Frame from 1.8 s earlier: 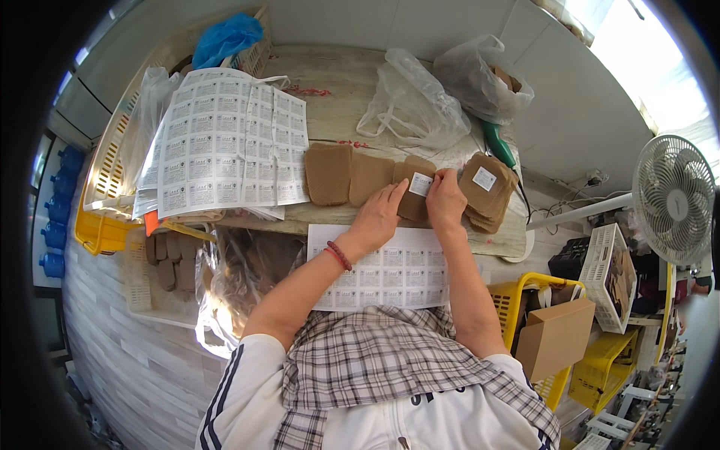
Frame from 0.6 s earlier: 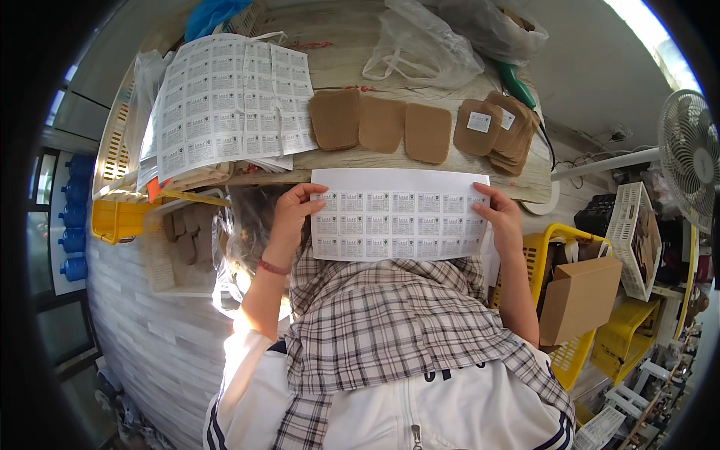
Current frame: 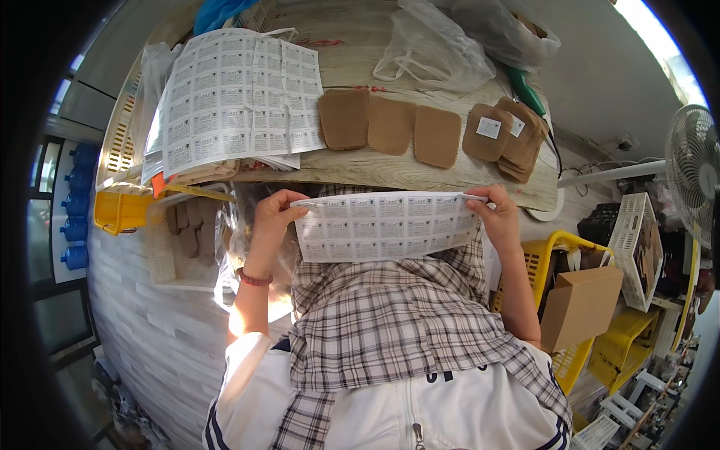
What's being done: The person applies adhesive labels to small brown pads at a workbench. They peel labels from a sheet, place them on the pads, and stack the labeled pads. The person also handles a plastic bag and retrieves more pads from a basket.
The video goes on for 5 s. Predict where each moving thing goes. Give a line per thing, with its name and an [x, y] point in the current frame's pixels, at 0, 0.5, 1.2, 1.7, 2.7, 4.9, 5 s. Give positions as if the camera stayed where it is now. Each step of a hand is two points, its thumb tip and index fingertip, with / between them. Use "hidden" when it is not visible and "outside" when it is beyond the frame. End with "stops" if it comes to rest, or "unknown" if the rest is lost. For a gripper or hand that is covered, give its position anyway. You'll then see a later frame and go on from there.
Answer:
white label sheet with three rows of labels: [388, 225] [379, 228] [372, 234] [380, 235] [377, 210] [369, 219] [369, 218]
left hand: [305, 211]/[306, 200] [353, 191]/[354, 184] [396, 199]/[378, 198] [349, 202]/[324, 207] [305, 185]/[298, 181] [406, 193]/[408, 183] [406, 192]/[408, 183]
right hand: [466, 206]/[469, 194] [445, 193]/[449, 190] [409, 208]/[419, 207] [420, 215]/[442, 211] [453, 195]/[456, 189] [454, 191]/[454, 179] [454, 192]/[454, 180]

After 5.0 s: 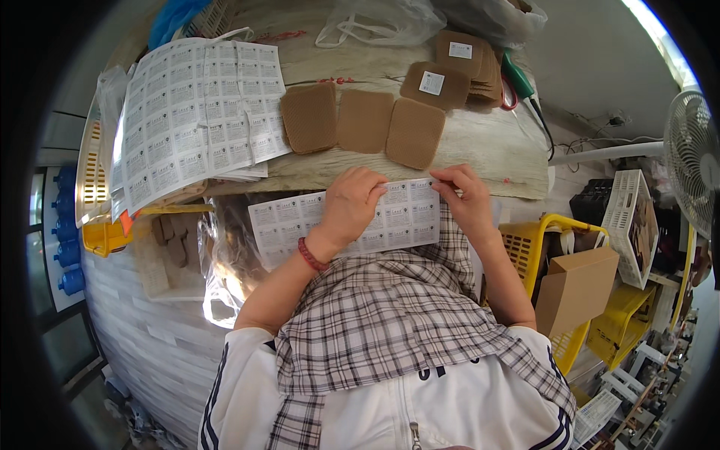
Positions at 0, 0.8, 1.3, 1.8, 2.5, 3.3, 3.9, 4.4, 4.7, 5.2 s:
brown pad: [415, 134] [415, 134] [415, 134] [415, 134] [415, 134] [417, 133] [418, 135] [471, 138] [492, 154] [492, 154]
small white label: [422, 189] [447, 222] [423, 131] [423, 135] [422, 136] [419, 134] [421, 131] [480, 128] [495, 150] [495, 150]
left hand: [384, 191]/[385, 181] [404, 185]/[397, 190] [409, 171]/[412, 150] [409, 171]/[411, 150] [408, 170]/[411, 150] [409, 172]/[414, 139] [407, 173]/[412, 144] [401, 171]/[407, 148] [381, 190]/[383, 184] [380, 192]/[382, 190]
right hand: [436, 186]/[436, 174] [441, 214]/[437, 217] [437, 124]/[437, 125] [436, 127]/[437, 128] [435, 126]/[436, 127] [431, 130]/[434, 120] [439, 126]/[441, 123] [500, 126]/[503, 121] [435, 182]/[435, 171] [416, 203]/[417, 202]

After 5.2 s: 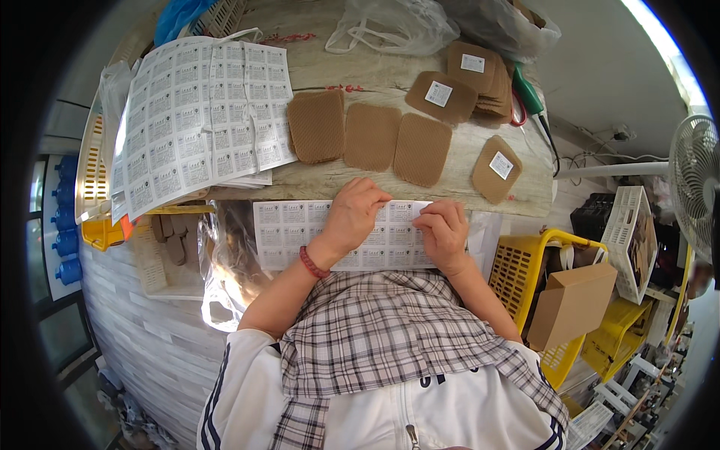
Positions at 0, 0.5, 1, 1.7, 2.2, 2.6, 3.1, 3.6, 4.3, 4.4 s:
brown pad: [422, 150] [422, 150] [422, 150] [422, 150] [422, 150] [422, 150] [425, 145] [423, 144] [494, 158] [495, 161]
small white label: hidden [407, 212] [445, 163] [427, 146] [427, 144] [425, 146] [426, 140] [425, 137] [497, 153] [497, 155]
left hand: [384, 204]/[386, 202] [387, 204]/[391, 199] [394, 198]/[401, 189] [408, 181]/[415, 166] [415, 185]/[421, 151] [417, 191]/[421, 155] [413, 187]/[418, 157] [412, 183]/[418, 151] [364, 204]/[363, 198] [362, 210]/[362, 202]
right hand: [420, 217]/[420, 216] [419, 208]/[421, 202] [459, 161]/[459, 161] [442, 138]/[443, 138] [440, 138]/[442, 139] [435, 140]/[443, 125] [438, 138]/[441, 127] [438, 131]/[441, 130] [467, 173]/[471, 157] [411, 199]/[412, 190]

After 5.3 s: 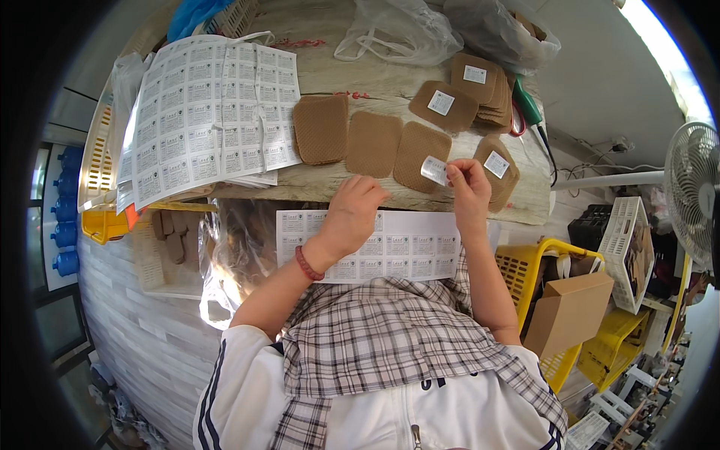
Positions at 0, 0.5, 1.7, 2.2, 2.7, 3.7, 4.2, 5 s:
white label sheet with three rows of labels: [369, 244] [372, 242] [372, 242] [372, 242] [372, 242] [369, 249] [376, 252] [384, 244]
brown pad: [422, 156] [422, 156] [423, 159] [423, 156] [434, 156] [496, 161] stops
small white label: [435, 170] [426, 153] [425, 154] [425, 150] [437, 148] [500, 156] stops
small white label: hidden hidden hidden hidden hidden [372, 226] [383, 233] [426, 155]
left hand: [375, 202]/[386, 195] [402, 189]/[414, 171] [414, 197]/[418, 164] [415, 192]/[418, 161] [411, 192]/[417, 161] [355, 216]/[353, 212] [363, 215]/[363, 213] [402, 193]/[415, 176]
right hand: [451, 166]/[451, 168] [441, 147]/[443, 147] [441, 148]/[444, 142] [440, 146]/[444, 145] [437, 145]/[451, 118] [388, 218]/[392, 213] [399, 233]/[404, 233] [442, 152]/[445, 154]

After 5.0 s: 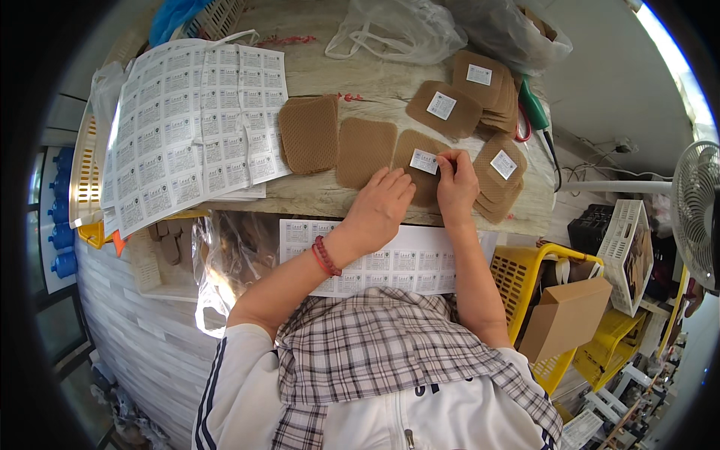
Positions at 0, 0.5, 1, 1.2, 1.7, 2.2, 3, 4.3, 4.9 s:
white label sheet with three rows of labels: [380, 258] [380, 258] [380, 258] [380, 258] [380, 258] [380, 258] [369, 272] [373, 251] [373, 251]
brown pad: [421, 166] [421, 166] [421, 166] [420, 168] [420, 166] [486, 175] stops
brown pad: [366, 152] [366, 152] [366, 152] [366, 152] [366, 152] [386, 165] [389, 171] stops
small white label: [424, 161] [423, 162] [423, 164] [422, 164] [424, 161] [489, 170] stops
small white label: hidden hidden hidden hidden hidden hidden [351, 250] [398, 164] [395, 166]
left hand: [397, 203]/[412, 185] [400, 202]/[413, 181] [409, 205]/[418, 174] [410, 206]/[417, 175] [412, 202]/[418, 173] [392, 208]/[399, 190] [337, 236]/[338, 234] [378, 207]/[384, 186] [378, 207]/[384, 186]
right hand: [441, 157]/[444, 160] [440, 159]/[442, 160] [436, 161]/[441, 159] [436, 160]/[445, 146] [441, 158]/[445, 152] [509, 166]/[513, 157] [367, 242]/[369, 239] [414, 156]/[416, 155] [410, 158]/[413, 157]

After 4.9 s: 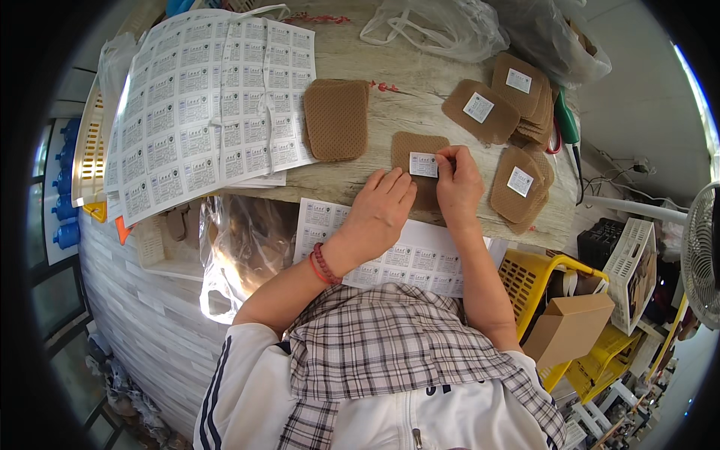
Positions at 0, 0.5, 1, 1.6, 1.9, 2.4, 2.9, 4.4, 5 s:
left hand: [403, 205]/[412, 185] [403, 210]/[417, 186] [408, 210]/[412, 186] [409, 210]/[414, 186] [410, 209]/[413, 186] [405, 210]/[411, 195] [409, 211]/[413, 190] [409, 211]/[414, 177] [369, 174]/[373, 152]
right hand: [440, 157]/[443, 157] [438, 158]/[442, 158] [442, 156]/[446, 157] [438, 155]/[443, 157] [438, 156]/[443, 157] [444, 155]/[447, 155] [439, 156]/[444, 156] [441, 157]/[450, 139] [465, 151]/[468, 150]

